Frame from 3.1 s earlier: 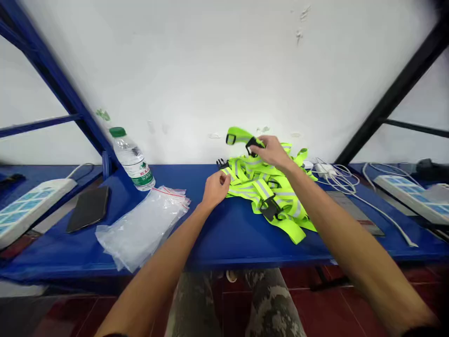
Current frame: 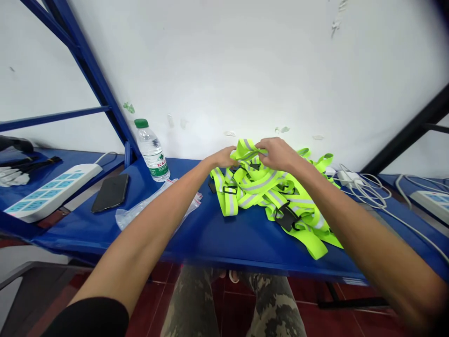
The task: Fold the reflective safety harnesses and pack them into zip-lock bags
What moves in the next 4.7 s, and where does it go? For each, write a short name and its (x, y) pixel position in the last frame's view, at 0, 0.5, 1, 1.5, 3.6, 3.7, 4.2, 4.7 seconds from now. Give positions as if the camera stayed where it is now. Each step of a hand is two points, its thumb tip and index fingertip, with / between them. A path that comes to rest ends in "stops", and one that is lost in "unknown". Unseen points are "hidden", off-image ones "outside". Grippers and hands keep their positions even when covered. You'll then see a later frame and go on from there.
neon yellow reflective harness: (243, 170) (255, 159) (265, 164) (277, 137) (250, 135) (244, 140) (254, 156) (250, 171)
left hand: (241, 166)/(243, 154) (256, 114)/(259, 114) (222, 137)/(227, 132) (224, 102)/(223, 98) (245, 101)/(246, 100) (246, 86)/(248, 83) (257, 140)/(254, 112) (253, 131)/(255, 133)
right hand: (261, 158)/(258, 158) (262, 160)/(257, 144) (301, 124)/(307, 114) unknown

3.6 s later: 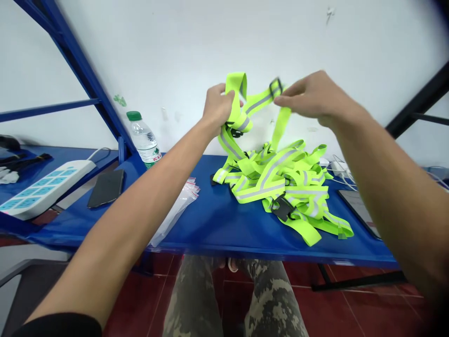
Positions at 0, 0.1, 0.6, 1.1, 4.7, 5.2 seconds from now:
neon yellow reflective harness: (246, 126) (239, 131) (250, 148) (246, 162) (249, 166) (255, 166)
left hand: (240, 91)/(241, 91) (240, 75)/(242, 72) (253, 131)/(249, 103) (248, 121)/(250, 123) unknown

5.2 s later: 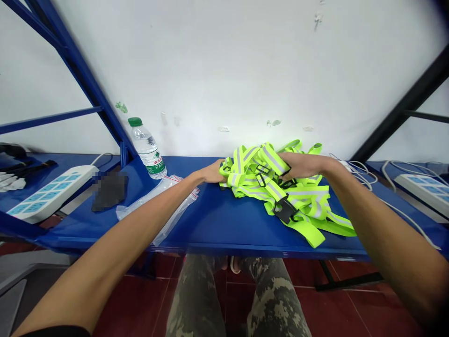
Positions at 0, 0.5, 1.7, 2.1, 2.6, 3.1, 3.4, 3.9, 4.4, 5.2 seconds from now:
neon yellow reflective harness: (253, 167) (258, 125) (251, 148) (250, 153) (256, 158) (246, 172) (246, 173) (247, 173) (247, 174) (245, 147)
left hand: (229, 187)/(235, 163) (195, 91)/(188, 81) (247, 136)/(246, 119) (250, 140)/(248, 139) (236, 134)/(239, 133) (249, 156)/(250, 155) (250, 159)/(251, 154) (252, 157)/(253, 153) (239, 148)/(248, 147) (210, 124)/(214, 114)
right hand: (282, 180)/(273, 170) (318, 69)/(333, 54) (246, 146)/(253, 127) (251, 148)/(251, 136) (273, 116)/(275, 121) (254, 141)/(254, 149) (252, 146)/(253, 149) (248, 147)/(252, 154) (252, 146)/(250, 151) (279, 143)/(276, 130)

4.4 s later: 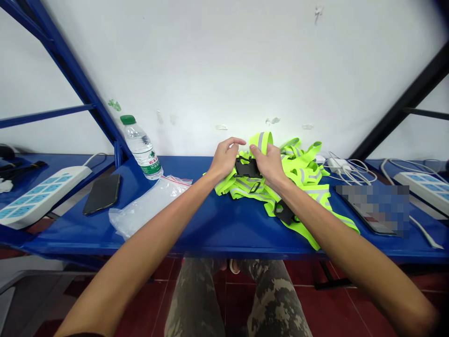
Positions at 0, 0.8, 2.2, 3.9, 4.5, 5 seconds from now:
neon yellow reflective harness: (246, 174) (243, 146) (222, 165) (265, 112) (247, 171) (248, 171)
left hand: (238, 146)/(247, 146) (207, 122)/(211, 112) (241, 86)/(239, 74) (235, 134)/(233, 123) (236, 156)/(238, 139) (234, 173)/(234, 153)
right hand: (251, 144)/(249, 150) (279, 141)/(275, 128) (241, 154)/(242, 129) (281, 107)/(280, 106) (263, 181)/(251, 162) (287, 152)/(289, 150)

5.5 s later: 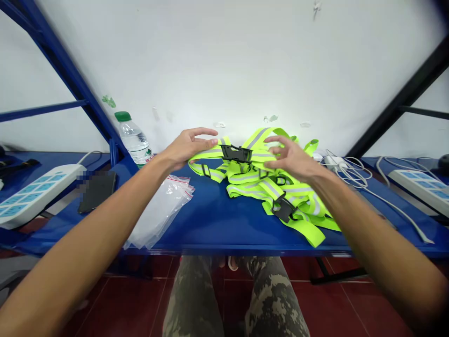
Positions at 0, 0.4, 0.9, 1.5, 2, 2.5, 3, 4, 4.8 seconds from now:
neon yellow reflective harness: (240, 159) (251, 150) (260, 137) (244, 171) (247, 173) (243, 174) (234, 184) (237, 180) (238, 182)
left hand: (221, 146)/(220, 137) (204, 146)/(204, 132) (203, 127)/(211, 122) (220, 166)/(224, 153) (249, 182)/(256, 176) (236, 171)/(247, 169) (244, 185)/(249, 169) (237, 195)/(246, 177) (230, 196)/(241, 170)
right hand: (260, 168)/(260, 145) (296, 155)/(285, 133) (313, 116)/(314, 114) (275, 149)/(281, 145) (268, 147)/(275, 143) (271, 153)/(278, 148) (250, 185)/(244, 174) (249, 195)/(248, 190) (256, 191)/(252, 186)

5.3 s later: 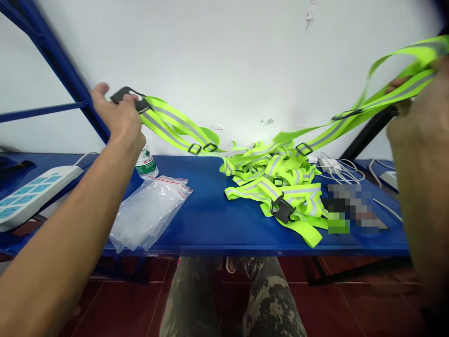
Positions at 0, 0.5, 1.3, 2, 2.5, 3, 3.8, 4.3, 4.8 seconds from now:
neon yellow reflective harness: (242, 183) (248, 182) (227, 171) (240, 136) (225, 130) (261, 105) (251, 135) (261, 139) (252, 136)

